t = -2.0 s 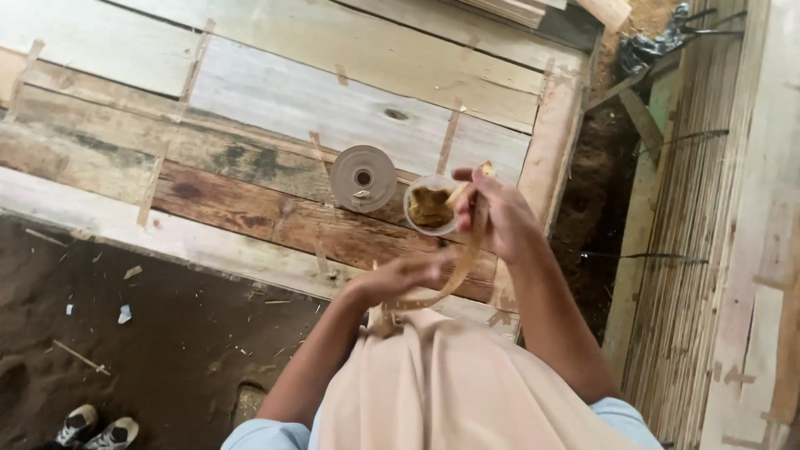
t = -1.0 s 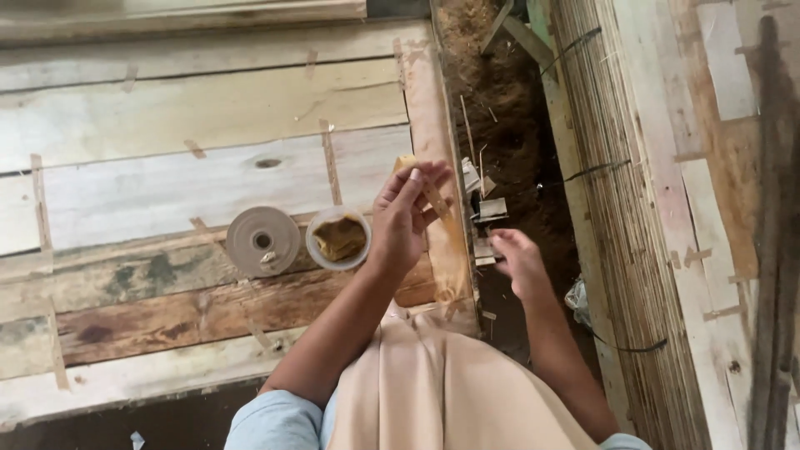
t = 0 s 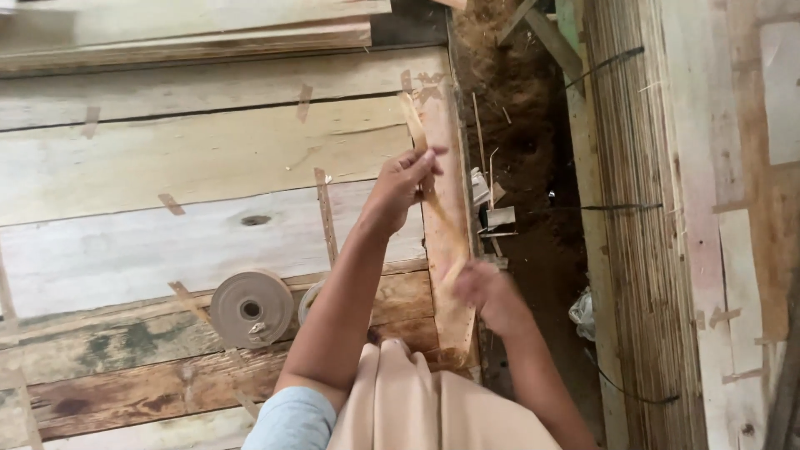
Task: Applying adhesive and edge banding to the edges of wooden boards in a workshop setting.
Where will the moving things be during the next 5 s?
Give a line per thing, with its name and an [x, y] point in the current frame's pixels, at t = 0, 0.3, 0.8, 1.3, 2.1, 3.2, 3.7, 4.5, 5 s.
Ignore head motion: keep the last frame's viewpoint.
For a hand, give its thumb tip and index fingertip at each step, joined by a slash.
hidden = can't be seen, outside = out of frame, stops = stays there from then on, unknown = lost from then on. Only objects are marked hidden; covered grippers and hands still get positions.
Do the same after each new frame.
brown paper tape strip: [455, 247] [465, 211] [426, 218] [428, 207] [427, 201] [431, 229] [431, 239] stops
left hand: [432, 146]/[444, 162] [476, 142]/[491, 139] [420, 140]/[419, 133] [417, 121]/[415, 122] [421, 130]/[423, 111] [428, 164]/[427, 122] [428, 174]/[427, 135] [428, 191]/[431, 165] [431, 187]/[428, 153]
right hand: [473, 270]/[462, 268] [455, 219]/[467, 172] [426, 252]/[419, 255] [424, 224]/[427, 230] [429, 217]/[424, 227] [429, 276]/[429, 286] [432, 278]/[433, 289] [436, 302]/[437, 300] [449, 302]/[444, 310]

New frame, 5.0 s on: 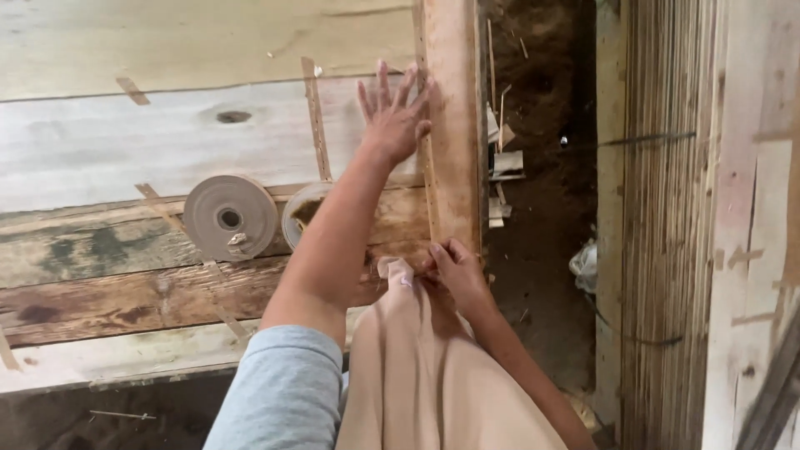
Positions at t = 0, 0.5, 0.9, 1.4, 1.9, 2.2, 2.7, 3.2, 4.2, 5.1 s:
brown paper tape strip: [429, 177] [438, 177] [437, 176] [437, 188] [440, 177] [442, 164] [441, 160] [434, 151] [437, 148] [432, 141]
left hand: [428, 120]/[428, 80] [437, 120]/[432, 76] [433, 116]/[433, 101] [438, 140]/[435, 104] [449, 206]/[448, 175] [449, 233]/[456, 207] [443, 247]/[453, 221] [447, 237]/[448, 214] [454, 291]/[463, 269] [443, 302]/[461, 286]
right hand: [436, 248]/[429, 256] [451, 277]/[452, 249] [446, 287]/[440, 292] [442, 279]/[434, 284] [455, 284]/[449, 293] [457, 285]/[450, 291] [451, 299]/[449, 301] [451, 306]/[445, 308] [454, 294]/[450, 303] [452, 288]/[448, 293]

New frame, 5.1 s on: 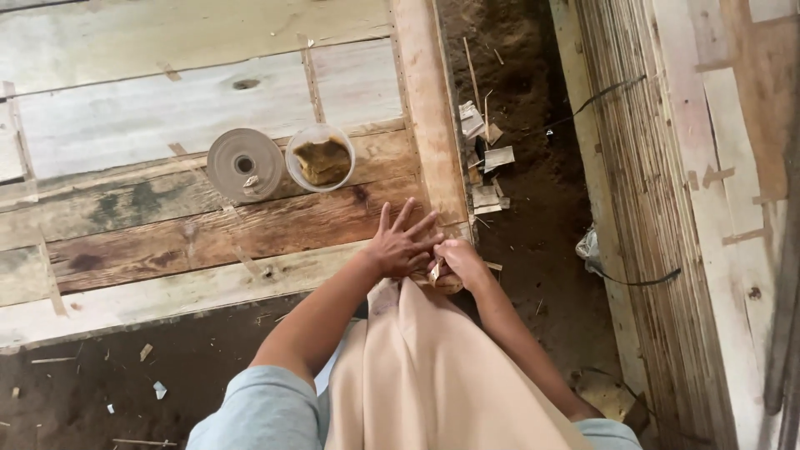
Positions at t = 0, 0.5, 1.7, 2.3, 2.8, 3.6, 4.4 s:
brown paper tape strip: [408, 122] [410, 124] [404, 115] [401, 106] stops
left hand: [428, 255]/[442, 239] [427, 257]/[442, 242] [459, 264]/[471, 253] [399, 239]/[400, 214] [400, 256]/[389, 220] [383, 153]/[376, 115] [348, 47]/[345, 18]
right hand: [437, 247]/[434, 253] [441, 259]/[444, 267] [480, 234]/[482, 220] [488, 208]/[496, 199] [412, 191]/[424, 162] [406, 98]/[420, 65] [363, 15]/outside

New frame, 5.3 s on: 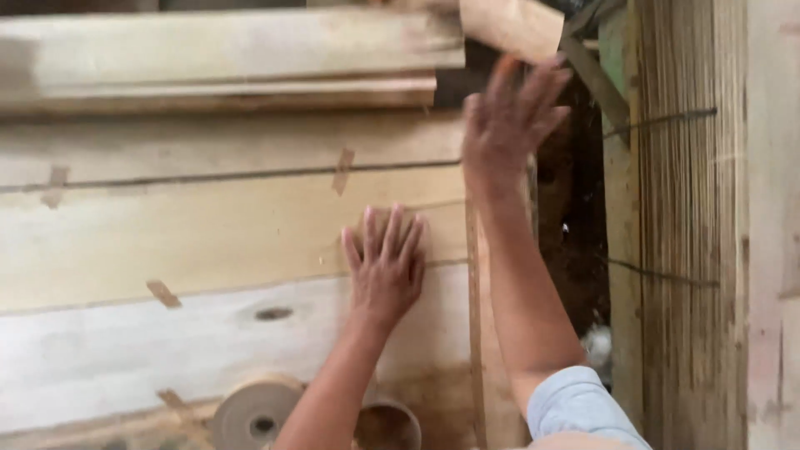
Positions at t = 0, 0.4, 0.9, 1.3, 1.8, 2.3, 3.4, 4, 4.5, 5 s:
roll of brown paper tape: [260, 424] [260, 424] [260, 424] [260, 424] [260, 424] [272, 440] outside outside hidden hidden
clear plastic tub with brown sponge: [386, 429] [386, 429] [386, 429] [386, 429] [367, 440] outside [387, 417] outside outside outside
left hand: [422, 253]/[417, 218] [421, 263]/[420, 226] outside outside outside outside/[199, 439] outside outside outside/[288, 444] outside
right hand: [476, 96]/[515, 61] [493, 257]/[523, 225] [437, 348]/[451, 324] outside outside [277, 443]/[292, 401] [397, 390]/[418, 348] outside outside/[336, 419] outside

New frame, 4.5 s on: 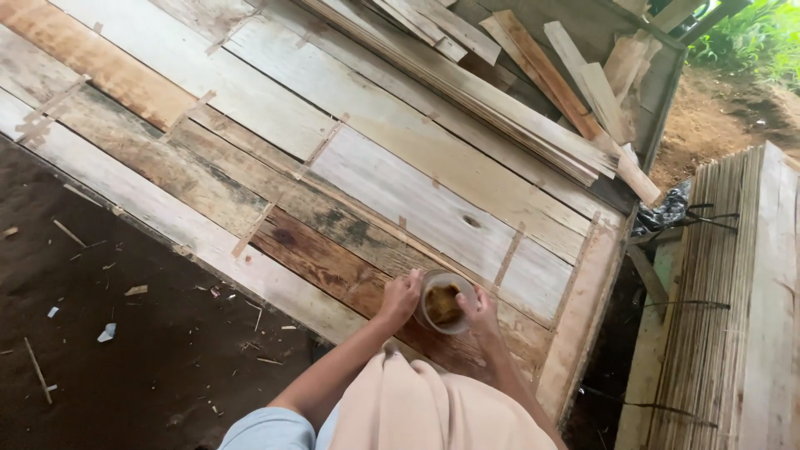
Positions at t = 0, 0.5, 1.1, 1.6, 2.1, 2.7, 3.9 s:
left hand: [423, 273]/[419, 289] [391, 311]/[388, 288] [391, 301]/[390, 273] [390, 297]/[391, 271] stops
right hand: [459, 292]/[473, 282] [435, 358]/[434, 359] [430, 350]/[426, 344] [419, 358]/[416, 351] [423, 355]/[414, 348] stops

